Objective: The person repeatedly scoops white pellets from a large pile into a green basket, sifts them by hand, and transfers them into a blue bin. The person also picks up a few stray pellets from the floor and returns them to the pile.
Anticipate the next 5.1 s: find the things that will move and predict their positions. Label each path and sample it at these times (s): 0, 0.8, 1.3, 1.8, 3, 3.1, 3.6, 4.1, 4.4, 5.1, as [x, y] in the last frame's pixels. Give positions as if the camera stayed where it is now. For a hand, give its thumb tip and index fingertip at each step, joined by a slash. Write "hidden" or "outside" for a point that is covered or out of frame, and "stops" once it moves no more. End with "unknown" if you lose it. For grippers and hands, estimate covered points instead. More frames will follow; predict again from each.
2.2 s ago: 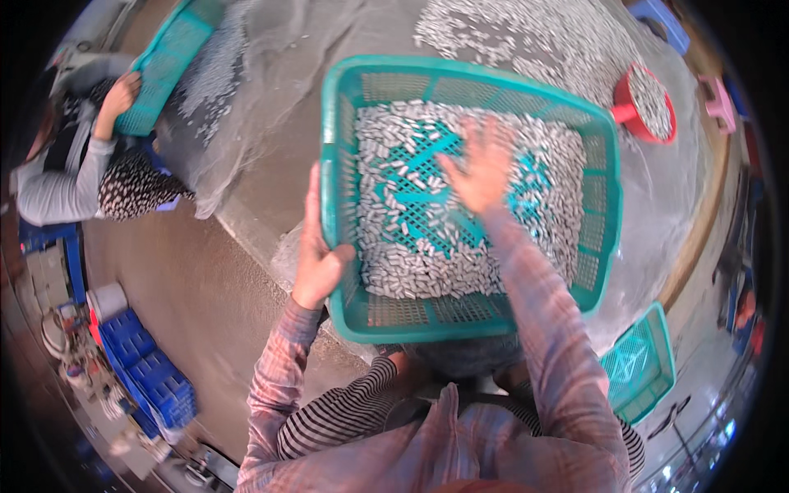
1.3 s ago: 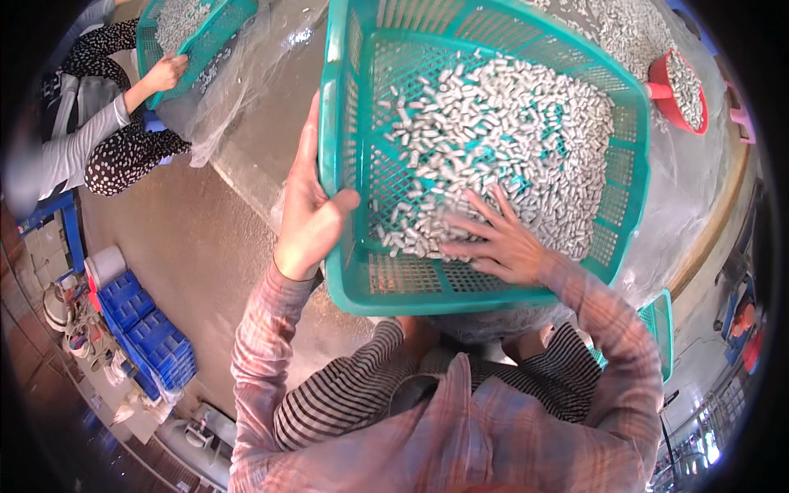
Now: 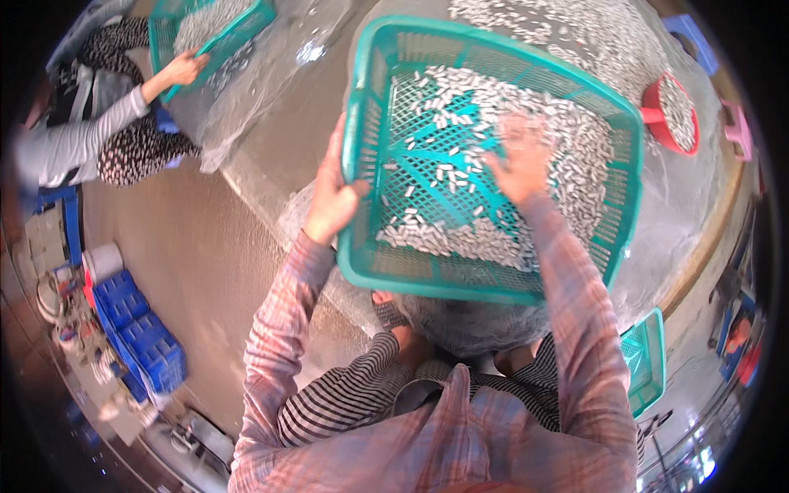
green plastic sieve basket: [487, 166] [552, 179] [549, 192] [601, 192] [580, 193] [582, 193] [594, 184] [586, 189] [586, 186] [580, 179]
batch of white pellets: [505, 170] [506, 169] [521, 185] [552, 185] [535, 189] [539, 187] [524, 179] [533, 184] [506, 183] [529, 178]
left hand: [363, 191]/[351, 118] [422, 163]/[397, 130] [591, 248]/[612, 216] [579, 156]/[575, 114] [507, 157]/[508, 120] [557, 142]/[554, 102] [492, 157]/[480, 114] [556, 149]/[564, 113] [453, 78]/[441, 77] [500, 165]/[502, 125]
right hand: [490, 150]/[500, 118] [635, 210]/[648, 179] [654, 217]/[663, 194] [675, 219]/[686, 192] [674, 225]/[684, 200] [675, 218]/[684, 194] [676, 192]/[677, 167] [667, 217]/[672, 192] [668, 215]/[677, 189] [673, 210]/[680, 184]

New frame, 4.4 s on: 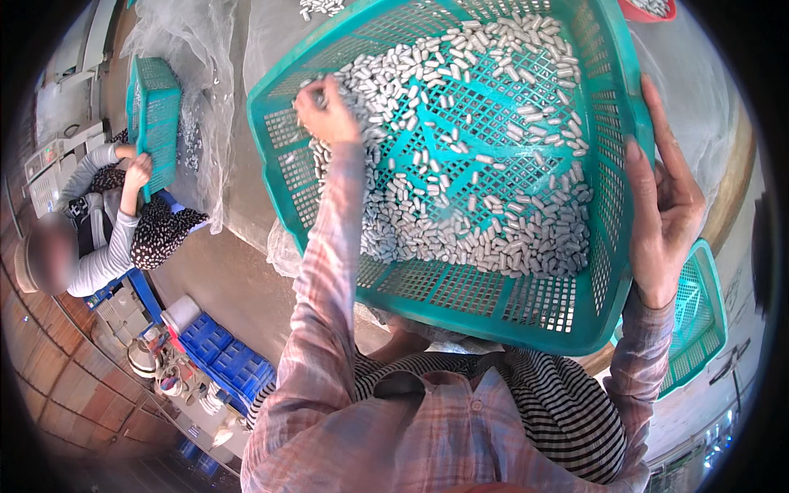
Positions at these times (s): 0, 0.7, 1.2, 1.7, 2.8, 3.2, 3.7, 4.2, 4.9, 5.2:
green plastic sieve basket: [456, 154] [453, 146] [473, 135] [435, 137] [426, 154] [440, 138] [442, 131] [445, 123] [442, 129] [414, 154]
batch of white pellets: [444, 154] [450, 145] [461, 142] [430, 143] [428, 153] [438, 139] [422, 149] [428, 141] [426, 145] [408, 158]
left hand: [332, 81]/[324, 85] [411, 146]/[392, 103] [491, 238]/[520, 208] [363, 74]/[341, 63] [497, 255]/[532, 230] [385, 209]/[389, 194] [345, 186]/[351, 180] [363, 204]/[362, 189] [366, 208]/[367, 190] [295, 196]/[269, 174]
right hand: [633, 145]/[641, 90] [642, 132]/[646, 79] [643, 94]/[645, 49] [610, 112]/[617, 59] [615, 113]/[617, 78] [621, 103]/[624, 69] [628, 103]/[628, 68] [627, 100]/[614, 94] [615, 109]/[607, 109] [608, 115]/[593, 53]

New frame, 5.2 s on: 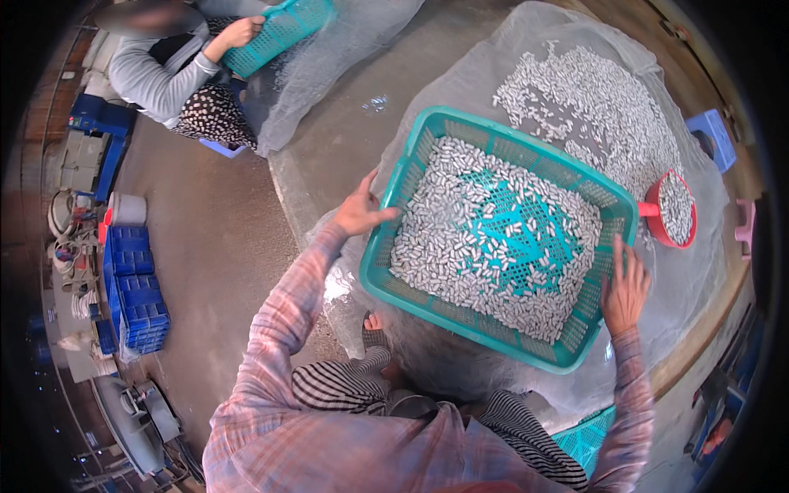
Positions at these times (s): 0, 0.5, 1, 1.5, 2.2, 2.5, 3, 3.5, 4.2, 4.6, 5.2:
green plastic sieve basket: [497, 238] [489, 220] [490, 230] [484, 230] [483, 238] [478, 237] [484, 246] [479, 247] [517, 274] [542, 287] [542, 287]
batch of white pellets: [491, 238] [488, 232] [499, 238] [488, 237] [486, 240] [484, 242] [507, 252] [495, 262] [526, 302] [577, 374] [577, 374]
left hand: [396, 203]/[388, 172] [403, 198]/[411, 148] [387, 219]/[390, 171] [385, 224]/[387, 176] [379, 213]/[388, 164] [376, 225]/[382, 174] [376, 214]/[379, 172] [369, 168]/[362, 142] [452, 158]/[455, 136] [522, 163]/[522, 135] [602, 221]/[600, 223]
right hand: [609, 273]/[621, 241] [568, 255]/[585, 237] [409, 229]/[417, 192] [478, 208]/[499, 177] [434, 188]/[463, 156] [487, 300]/[482, 269] [453, 197]/[464, 174] [469, 224]/[504, 202] [518, 249]/[525, 248] [525, 335]/[532, 332] [541, 341]/[547, 329]

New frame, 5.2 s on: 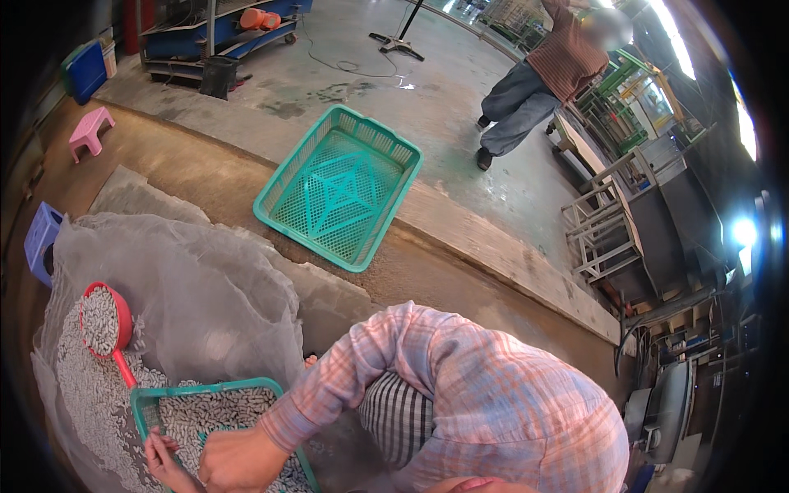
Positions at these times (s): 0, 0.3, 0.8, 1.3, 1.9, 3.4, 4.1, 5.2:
green plastic sieve basket: [219, 441] [219, 441] [219, 441] [219, 441] [247, 456] [218, 458] [210, 456] [223, 451]
batch of white pellets: [224, 438] [225, 431] [223, 441] [220, 466] [235, 488] [220, 453] [230, 434] [228, 449]
left hand: [154, 434]/[157, 427] [210, 427]/[209, 420] [228, 440]/[224, 431] [251, 459]/[243, 449] [272, 476]/[262, 473] [244, 375]/[206, 367] [298, 413]/[270, 395] [222, 362]/[199, 367]
right hand: outside outside/[231, 490] outside [259, 466]/[243, 471] [209, 376]/[195, 361] [161, 385]/[139, 368] [152, 385]/[133, 366] [156, 376]/[138, 358]

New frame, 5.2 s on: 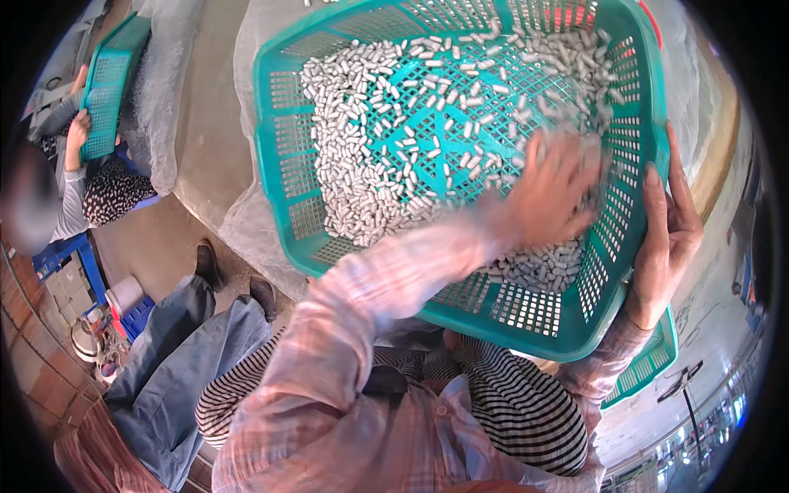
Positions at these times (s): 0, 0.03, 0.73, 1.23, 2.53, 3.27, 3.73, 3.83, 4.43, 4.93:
green plastic sieve basket: [462, 154] [467, 152] [466, 143] [466, 147] [461, 157] [456, 153] [451, 152] [448, 154] [447, 152] [452, 142]
left hand: [580, 205]/[576, 157] [561, 240]/[573, 198] [570, 144]/[571, 114] [487, 99]/[470, 52] [438, 137]/[437, 94] [295, 153]/[269, 120] [354, 154]/[323, 109] [395, 118]/[365, 74] [399, 161]/[399, 118] [484, 262]/[510, 236]
right hand: [652, 168]/[667, 133] [655, 167]/[669, 133] [650, 159]/[667, 124] [649, 161]/[665, 129] [650, 173]/[657, 145] [638, 189]/[642, 171] [633, 177]/[638, 148] [634, 179]/[642, 146] [633, 163]/[650, 131] [631, 150]/[647, 114]

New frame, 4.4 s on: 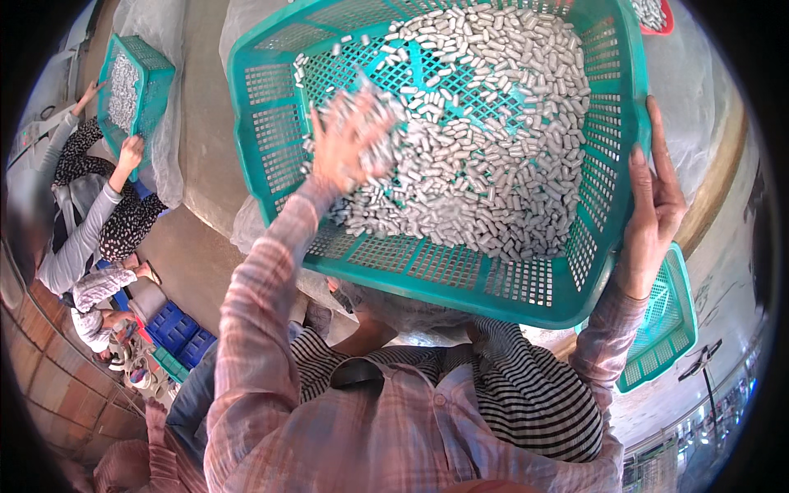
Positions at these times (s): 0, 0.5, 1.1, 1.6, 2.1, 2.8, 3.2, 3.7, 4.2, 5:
green plastic sieve basket: [444, 142] [447, 128] [473, 142] [451, 141] [461, 151] [470, 145] [479, 148] [466, 142] [447, 140] [416, 140]
batch of white pellets: [459, 138] [453, 134] [471, 142] [454, 135] [470, 141] [457, 140] [467, 145] [452, 133] [443, 143] [456, 134]
left hand: [397, 155]/[390, 112] [492, 251]/[516, 223] [472, 252]/[507, 221] [592, 154]/[587, 118] [500, 118]/[481, 59] [407, 47]/[390, 38] [484, 257]/[515, 221] [596, 208]/[603, 158] [333, 212]/[343, 168] [397, 137]/[361, 91]
right hand: [638, 143]/[654, 106] [634, 130]/[649, 88] [674, 164]/[681, 116] [660, 158]/[676, 112] [673, 176]/[676, 133] [664, 177]/[684, 134] [669, 175]/[683, 135] [665, 161]/[675, 121] [624, 165]/[641, 137] [605, 192]/[626, 149]

